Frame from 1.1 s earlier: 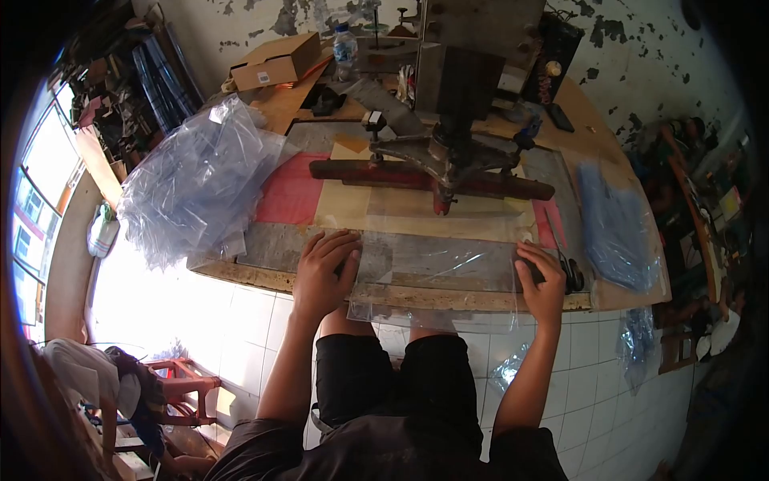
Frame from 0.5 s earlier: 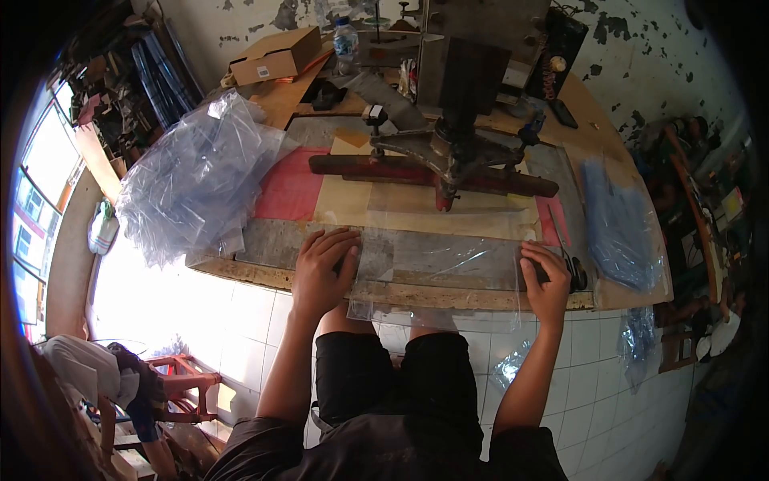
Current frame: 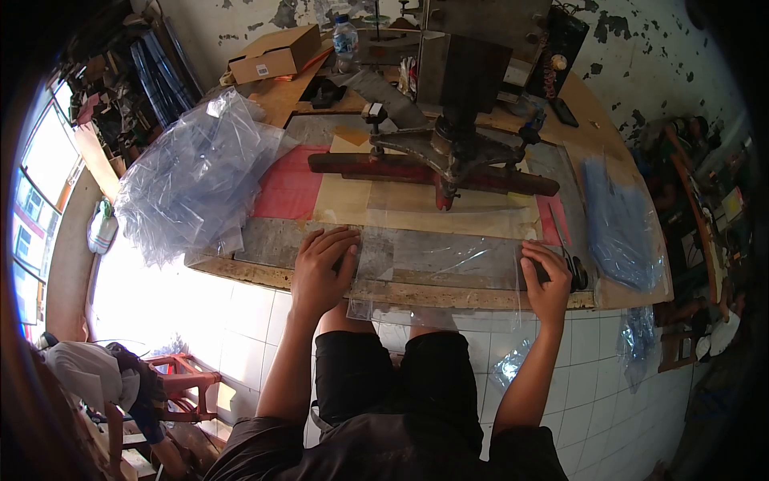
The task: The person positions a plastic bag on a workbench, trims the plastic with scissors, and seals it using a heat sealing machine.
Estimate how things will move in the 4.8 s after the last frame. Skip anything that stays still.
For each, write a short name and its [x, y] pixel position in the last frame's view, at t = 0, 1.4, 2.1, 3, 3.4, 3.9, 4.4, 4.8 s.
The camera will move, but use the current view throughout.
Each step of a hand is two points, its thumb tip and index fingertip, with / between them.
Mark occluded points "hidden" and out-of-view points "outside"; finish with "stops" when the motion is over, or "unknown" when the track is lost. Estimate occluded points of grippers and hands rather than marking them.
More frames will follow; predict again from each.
clear plastic bag: [439, 259] [438, 260] [448, 267] [443, 287] [441, 287] [435, 295] [437, 290] [441, 289]
left hand: [350, 246]/[356, 238] [351, 250]/[354, 242] [352, 252]/[354, 243] [358, 262]/[354, 242] [349, 258]/[353, 234] [374, 273]/[365, 223] [371, 273]/[375, 235] [372, 267]/[375, 239]
right hand: [523, 260]/[526, 251] [524, 261]/[526, 253] [522, 263]/[533, 241] [530, 283]/[550, 246] [530, 277]/[541, 249] [522, 272]/[526, 245] [519, 277]/[523, 247] [525, 273]/[527, 246]

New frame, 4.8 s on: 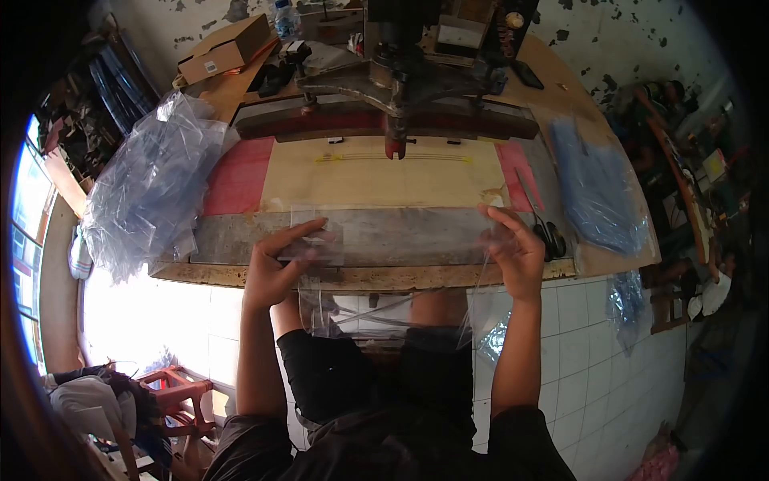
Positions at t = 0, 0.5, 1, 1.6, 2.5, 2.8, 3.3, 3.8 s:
clear plastic bag: [394, 269] [393, 274] [394, 276] [389, 279] [390, 278] [400, 273] [510, 276] [516, 263]
left hand: [316, 253]/[319, 222] [306, 239]/[318, 235] [306, 236]/[311, 226] [301, 230]/[301, 213] [305, 234]/[308, 216] [341, 247]/[346, 220] [413, 276]/[416, 238] [450, 240]/[446, 216]
right hand: [490, 243]/[490, 213] [495, 236]/[500, 220] [490, 235]/[500, 214] [484, 237]/[487, 213] [487, 240]/[484, 227] [487, 262]/[497, 229] [596, 270]/[592, 267] [603, 260]/[591, 258]

